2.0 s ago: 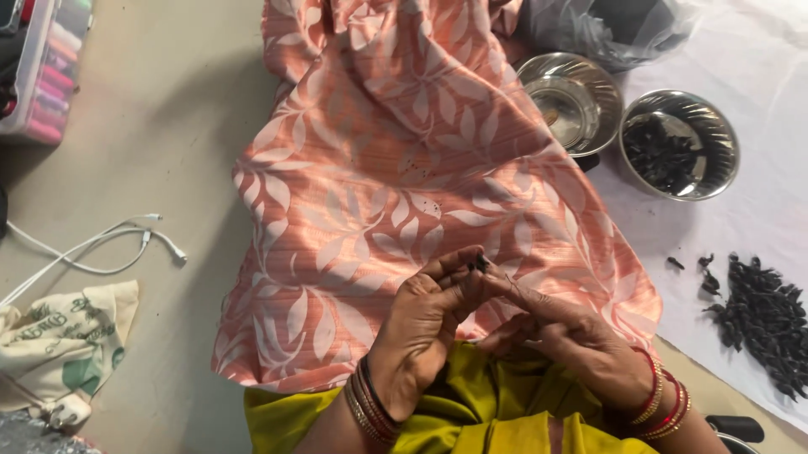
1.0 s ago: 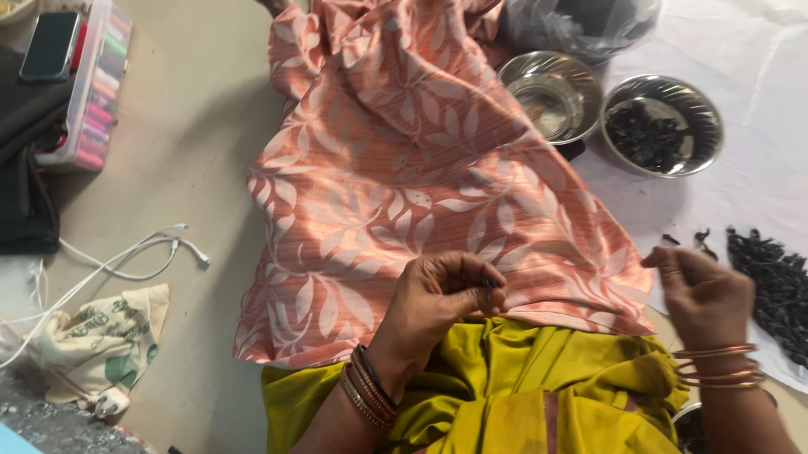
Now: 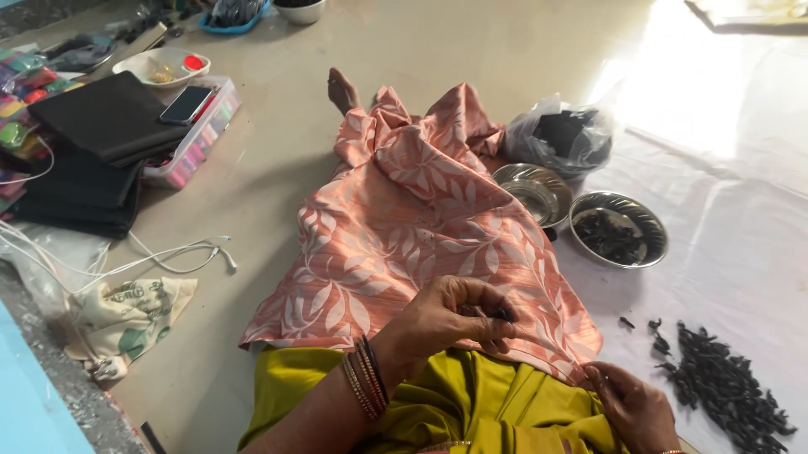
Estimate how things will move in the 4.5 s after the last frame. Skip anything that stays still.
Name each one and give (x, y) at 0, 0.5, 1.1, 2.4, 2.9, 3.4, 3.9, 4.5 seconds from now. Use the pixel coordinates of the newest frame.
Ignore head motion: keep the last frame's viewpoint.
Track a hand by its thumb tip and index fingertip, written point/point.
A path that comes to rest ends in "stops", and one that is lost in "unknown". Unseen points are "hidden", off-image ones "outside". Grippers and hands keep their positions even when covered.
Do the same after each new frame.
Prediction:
pink leaf-patterned cloth: (423, 246) (435, 242) (439, 241) (420, 268) (446, 278) (433, 297) (453, 322) (341, 274)
small black fabric bud with thread: (508, 313) (494, 294) (518, 298) (438, 222) (469, 245) (468, 233) (484, 268) (500, 280)
left hand: (508, 328)/(514, 322) (498, 304)/(503, 298) (521, 309)/(520, 301) (442, 242)/(454, 227) (475, 264)/(480, 253) (473, 251)/(477, 237) (489, 283)/(494, 270) (503, 294)/(503, 283)
right hand: (592, 374)/(593, 366) (592, 365)/(592, 363) (596, 352)/(581, 350) (600, 331)/(592, 325) (604, 315)/(591, 307) (567, 410)/(552, 392) (606, 453)/(597, 440) (569, 277)/(568, 265)

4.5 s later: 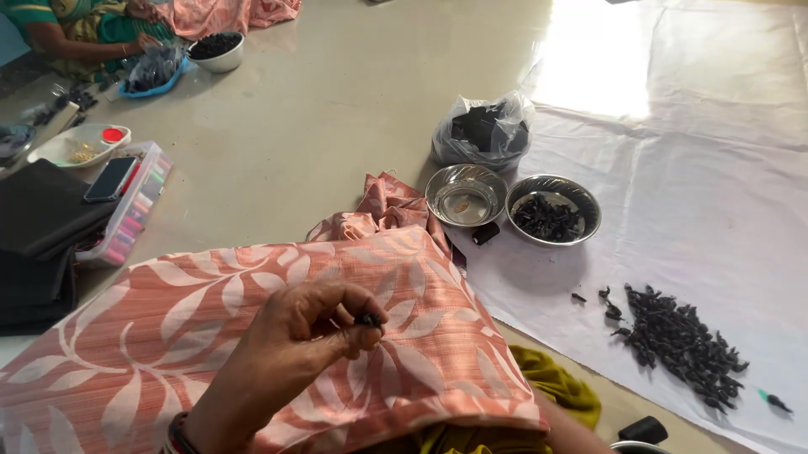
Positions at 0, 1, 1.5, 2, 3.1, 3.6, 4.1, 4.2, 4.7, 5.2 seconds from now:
pink leaf-patterned cloth: (284, 328) (319, 282) stops
small black fabric bud with thread: (371, 322) (437, 311) (417, 314) (399, 308) hidden (413, 298) (416, 309) (422, 307) hidden hidden
black thread spool: (486, 233) (486, 233) (511, 228) (537, 283) hidden (471, 249) stops
left hand: (376, 337)/(378, 324) (437, 315)/(440, 312) (416, 319)/(424, 317) (400, 313)/(413, 312) (396, 281)/(411, 281) (409, 297)/(417, 299) (422, 314)/(425, 315) stops
right hand: (528, 277)/(526, 263) (518, 276)/(520, 279) (500, 238)/(524, 212) (534, 306)/(539, 264) (499, 258)/(486, 244) (435, 298)/(416, 289) (411, 330)/(411, 303) (412, 328)/(412, 304) (416, 325)/(415, 303) (444, 291)/(419, 290)

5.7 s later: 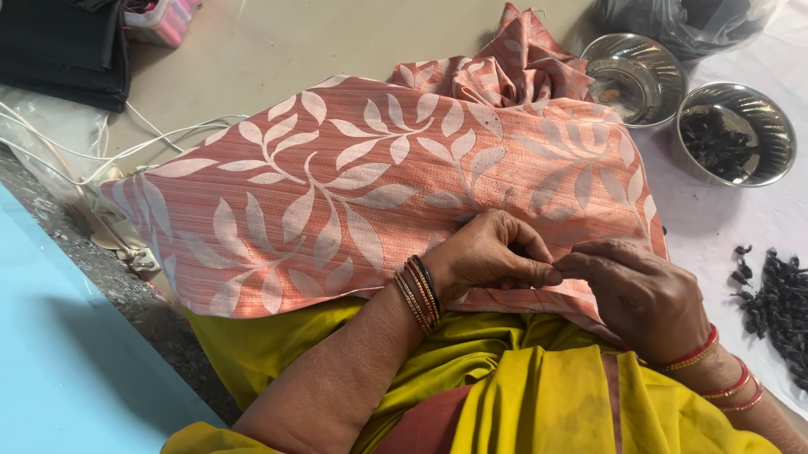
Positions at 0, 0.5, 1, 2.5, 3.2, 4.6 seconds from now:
small black fabric bud with thread: hidden (546, 201) (557, 227) (556, 239) (549, 219) (563, 227)
left hand: (556, 280)/(547, 275) (538, 211)/(545, 208) (546, 240)/(555, 237) (551, 250)/(562, 249) (543, 232)/(547, 226) (559, 239)/(552, 236)
right hand: (596, 271)/(569, 262) (590, 270)/(530, 232) (602, 245)/(572, 246) (582, 236)/(579, 232) (584, 228)/(580, 227) (582, 230)/(585, 230)

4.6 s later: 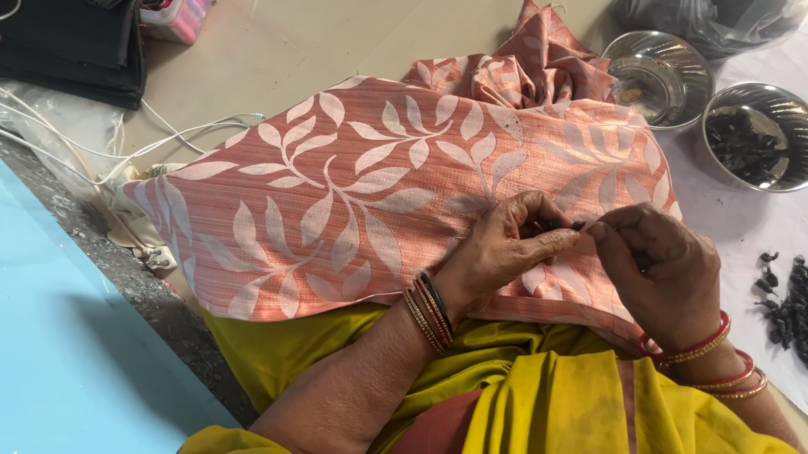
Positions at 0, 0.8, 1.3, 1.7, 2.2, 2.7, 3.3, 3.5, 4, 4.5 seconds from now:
small black fabric bud with thread: (577, 226) (576, 250) (566, 229) (576, 229) (573, 242) (538, 208) (543, 212) (571, 219) (559, 216) (557, 206)
left hand: (573, 237)/(565, 234) (567, 253)/(573, 252) (563, 240)/(577, 218) (560, 240)/(563, 232) (564, 251)/(562, 241) (539, 218)/(547, 213) (545, 223)/(548, 211) (561, 233)/(555, 219) (551, 232)/(551, 222) (557, 226)/(561, 223)
right hand: (598, 229)/(601, 229) (594, 233)/(599, 234) (610, 231)/(619, 236) (702, 325)/(652, 326) (769, 270)/(611, 181) (620, 248)/(555, 219) outside/(759, 246) (722, 214)/(697, 183) (686, 238)/(606, 231) (701, 274)/(558, 218)

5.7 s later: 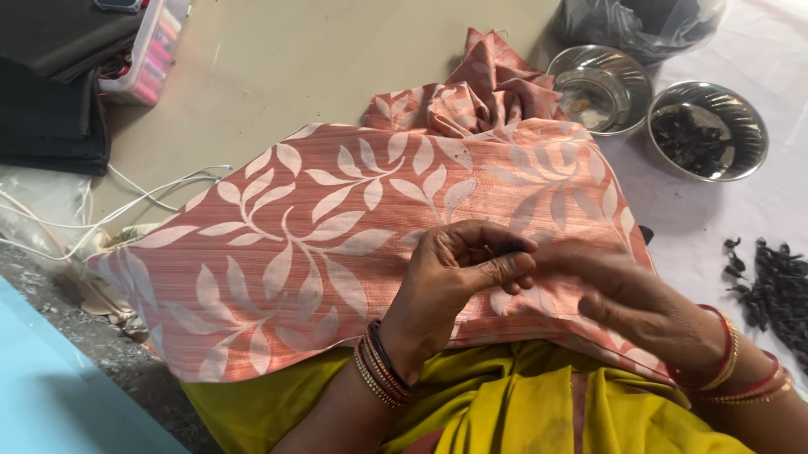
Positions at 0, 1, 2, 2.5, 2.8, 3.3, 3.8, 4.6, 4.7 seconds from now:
small black fabric bud with thread: (530, 248) (512, 231) hidden hidden hidden hidden hidden (539, 286) (524, 270)
left hand: (524, 262)/(532, 250) (510, 241)/(519, 229) (520, 266)/(520, 260) (526, 269)/(530, 262) (512, 256)/(517, 249) (514, 245)/(520, 242) (527, 253)/(533, 254) (531, 296)/(530, 291) (521, 277)/(523, 273)
right hand: (590, 289)/(556, 255) (626, 296)/(538, 250) (701, 271)/(703, 270) (666, 258)/(668, 256) (674, 257)/(702, 242) (701, 258)/(717, 247) (639, 253)/(634, 244) (599, 254)/(588, 229) (676, 216)/(669, 203)

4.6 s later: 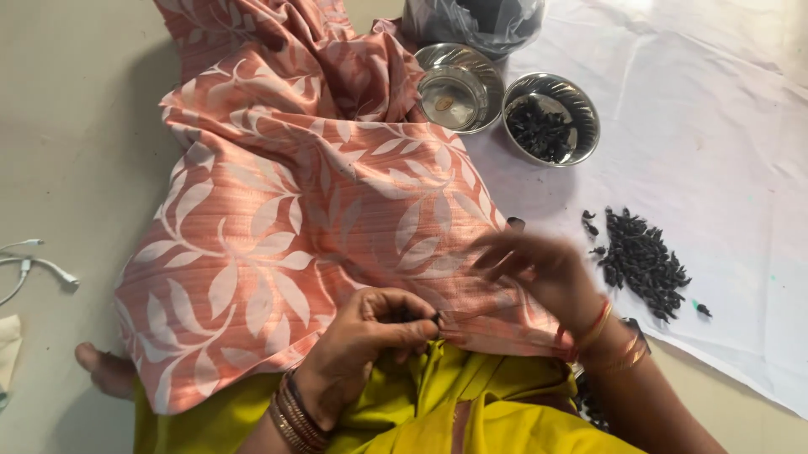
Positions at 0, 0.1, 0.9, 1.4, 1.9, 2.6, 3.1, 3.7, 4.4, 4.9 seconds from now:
small black fabric bud with thread: (438, 318) (422, 305) (409, 276) (400, 268) (408, 271) (420, 301) (412, 268) (410, 272) (416, 294) (435, 299)
left hand: (431, 331)/(431, 323) (419, 314)/(422, 307) (399, 286)/(407, 274) (391, 281)/(402, 275) (400, 281)/(406, 273) (415, 299)/(420, 293) (412, 277)/(412, 268) (411, 281)/(411, 272) (405, 288)/(411, 279) (428, 302)/(441, 293)
right hand: (487, 273)/(475, 251) (549, 214)/(542, 202) (582, 227)/(591, 215) (448, 302)/(424, 296) (458, 258)/(444, 274) (444, 292)/(434, 293) (436, 294)/(438, 283) (435, 290)/(438, 280) (440, 293)/(430, 286) (447, 278)/(447, 274)

